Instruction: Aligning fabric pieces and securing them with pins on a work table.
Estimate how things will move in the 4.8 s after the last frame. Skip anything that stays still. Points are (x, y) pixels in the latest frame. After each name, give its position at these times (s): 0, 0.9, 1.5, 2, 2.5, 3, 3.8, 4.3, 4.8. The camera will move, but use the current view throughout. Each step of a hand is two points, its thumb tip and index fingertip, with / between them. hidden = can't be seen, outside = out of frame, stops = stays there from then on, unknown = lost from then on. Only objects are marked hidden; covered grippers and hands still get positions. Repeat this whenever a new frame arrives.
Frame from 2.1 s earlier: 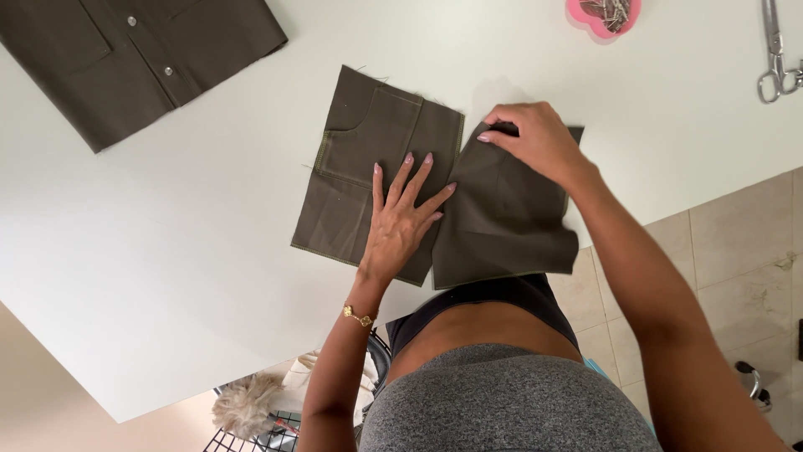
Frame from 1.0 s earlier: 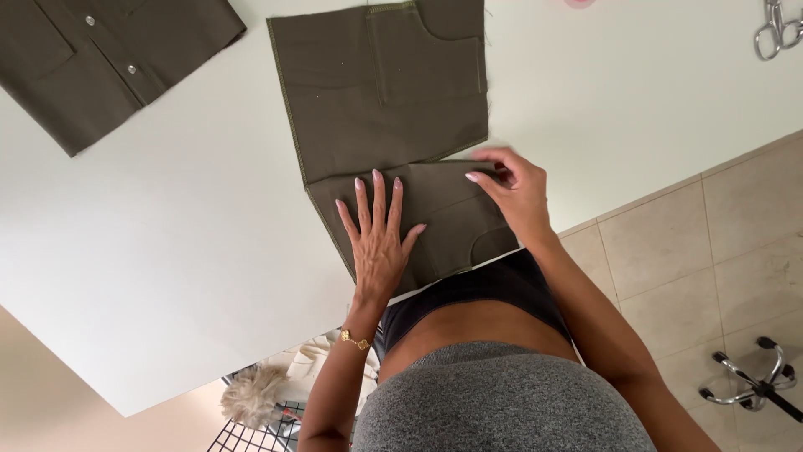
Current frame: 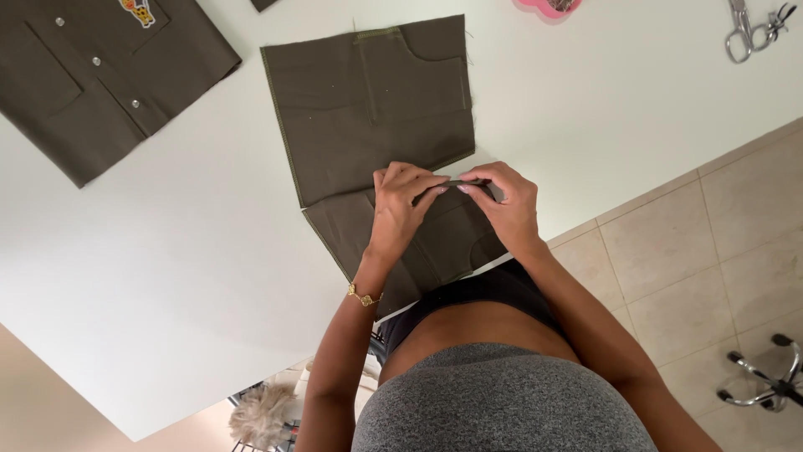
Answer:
olive green fabric shorts, partly sewn: (389, 157) (392, 165) (393, 167) (393, 170) (395, 174) (402, 171) (404, 167) (399, 167) (400, 181)
left hand: (445, 188)/(448, 175) (387, 195)/(387, 187) (387, 202)/(378, 192) (404, 230)/(386, 211) (383, 214)/(369, 191) (375, 201)/(385, 187) (378, 199)/(384, 187) (377, 198)/(382, 185) (369, 216)/(362, 201)
right hand: (463, 183)/(464, 178) (463, 155)/(471, 158) (463, 153)/(471, 156) (463, 153)/(472, 157) (462, 155)/(472, 158) (466, 155)/(475, 158) (471, 148)/(478, 154) (465, 140)/(477, 133) (480, 148)/(489, 146)

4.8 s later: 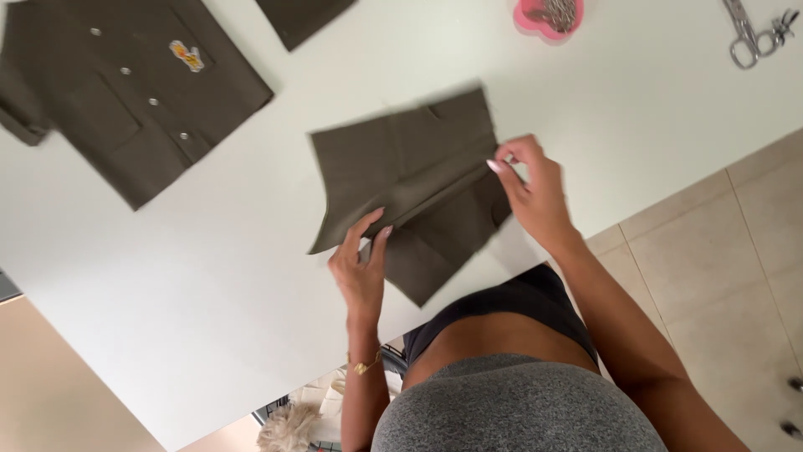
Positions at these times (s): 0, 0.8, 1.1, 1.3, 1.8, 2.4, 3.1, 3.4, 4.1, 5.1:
olive green fabric shorts, partly sewn: (417, 195) (405, 281) (440, 307) (419, 261) (416, 232) (413, 227) (411, 232) (410, 242) (417, 258) (458, 297)
left hand: (389, 228)/(381, 214) (362, 310)/(350, 303) (355, 317)/(327, 320) (363, 215)/(337, 221) (457, 210)/(443, 180) (449, 189)/(443, 170) (462, 204)/(456, 195) (463, 238)/(441, 232) (491, 302)/(492, 299) (396, 311)/(397, 304)
right hand: (490, 160)/(499, 159) (544, 242)/(542, 228) (523, 235)/(518, 243) (474, 180)/(476, 176) (472, 159)/(472, 159) (473, 160)/(474, 161) (489, 200)/(487, 200) (501, 230)/(503, 230) (536, 296)/(535, 293) (563, 266)/(563, 264)

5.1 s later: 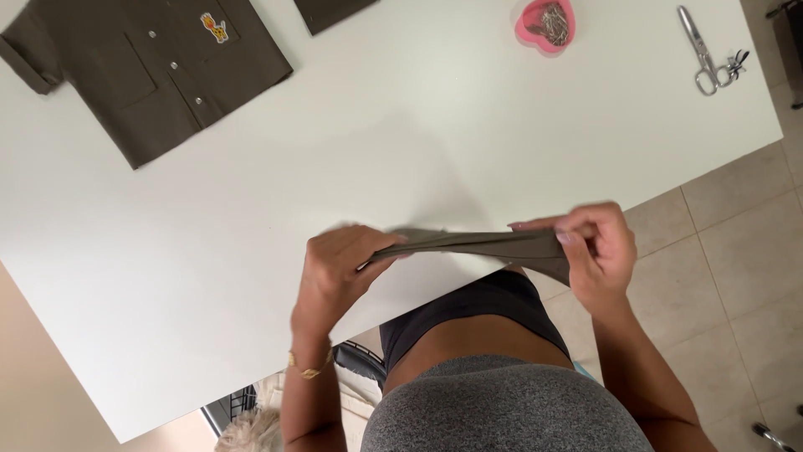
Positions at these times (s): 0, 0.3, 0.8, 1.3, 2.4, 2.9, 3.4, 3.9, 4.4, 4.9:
olive green fabric shorts, partly sewn: (464, 245) (436, 228) (435, 215) (434, 209) (430, 209) (422, 209) (432, 209) (512, 191) (429, 184) (430, 178)
left hand: (406, 249)/(407, 242) (389, 195)/(382, 175) (444, 162)/(437, 156) (441, 163)/(440, 164) (415, 175)/(421, 173) (412, 174)/(401, 168) (405, 176)/(417, 130) (438, 191)/(404, 200) (363, 178)/(342, 165) (398, 155)/(388, 151)
right hand: (562, 223)/(561, 224) (491, 153)/(492, 149) (473, 145)/(474, 140) (474, 143)/(463, 143) (468, 168)/(468, 173) (457, 188)/(459, 193) (483, 193)/(489, 188) (577, 132)/(568, 122) (413, 158)/(401, 132) (434, 172)/(418, 141)

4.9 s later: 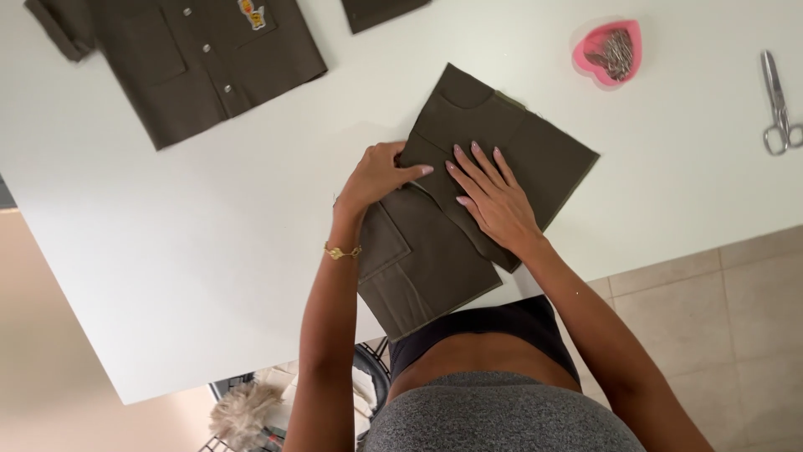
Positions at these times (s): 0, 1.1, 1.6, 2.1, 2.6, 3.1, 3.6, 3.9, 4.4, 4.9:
olive green fabric shorts, partly sewn: (452, 201) (456, 193) (458, 188) (456, 188) (456, 190) (457, 189) (469, 180) (459, 169) (460, 172) (459, 176)
left hand: (422, 171)/(413, 163) (406, 190)/(406, 168) (402, 177)/(399, 176) (402, 190)/(401, 184) (403, 203)/(405, 188) (405, 178)/(403, 173) (405, 183)/(402, 179) (404, 185)/(405, 183) (409, 198)/(403, 193) (408, 189)/(411, 186)
right hand: (456, 197)/(445, 163) (441, 212)/(436, 174) (440, 207)/(436, 171) (435, 194)/(440, 183) (417, 203)/(419, 193) (467, 189)/(462, 166) (467, 198)/(467, 161) (468, 157)/(459, 140) (430, 203)/(432, 153) (470, 176)/(466, 145)

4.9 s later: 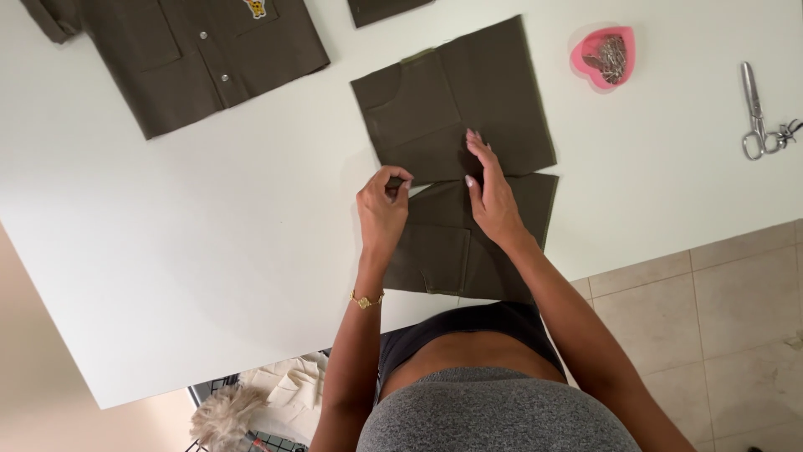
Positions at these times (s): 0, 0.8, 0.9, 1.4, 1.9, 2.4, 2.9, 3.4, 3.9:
left hand: (406, 186)/(409, 183) (436, 201)/(428, 177) (397, 195)/(377, 173) (448, 184)/(432, 175) (438, 184)/(425, 178) (438, 213)/(432, 216) (417, 198)/(411, 188) (408, 203)/(403, 186) (406, 208)/(405, 191)
right hand: (469, 173)/(467, 142) (466, 193)/(453, 174) (463, 194)/(456, 169) (450, 196)/(471, 148) (453, 196)/(465, 152) (456, 188)/(446, 180) (454, 192)/(447, 174) stops

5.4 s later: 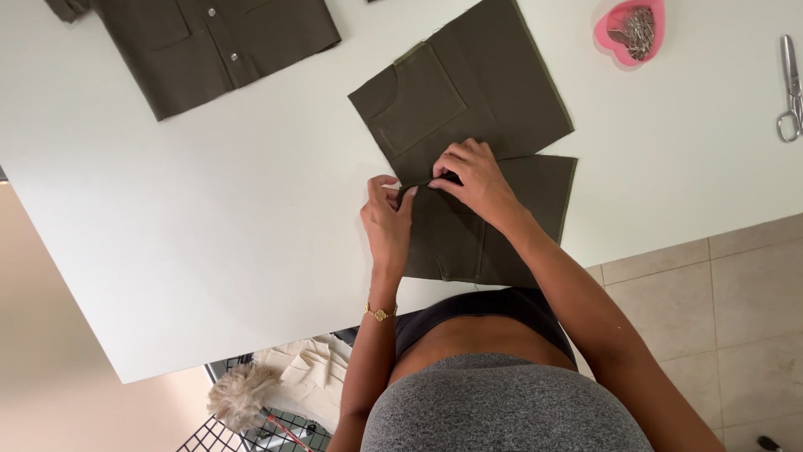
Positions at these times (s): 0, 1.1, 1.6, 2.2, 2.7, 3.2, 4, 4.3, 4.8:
olive green fabric shorts, partly sewn: (467, 153) (458, 149) (441, 172) (444, 175) (442, 172) (444, 183) (445, 191) (444, 201) (439, 206)
left hand: (413, 192)/(396, 185) (404, 134)/(405, 123) (439, 157)/(437, 119) (426, 150)/(400, 116) (435, 158)/(416, 116) (440, 170)/(404, 131) (435, 171)/(412, 130) (432, 168)/(399, 130) (435, 175)/(414, 132)
right hand: (430, 183)/(439, 176) (491, 188)/(503, 151) (448, 175)/(440, 138) (456, 162)/(457, 120) (454, 170)/(450, 128) (457, 168)/(462, 123) (451, 175)/(444, 148) (446, 186)/(460, 181) (450, 191)/(450, 188)

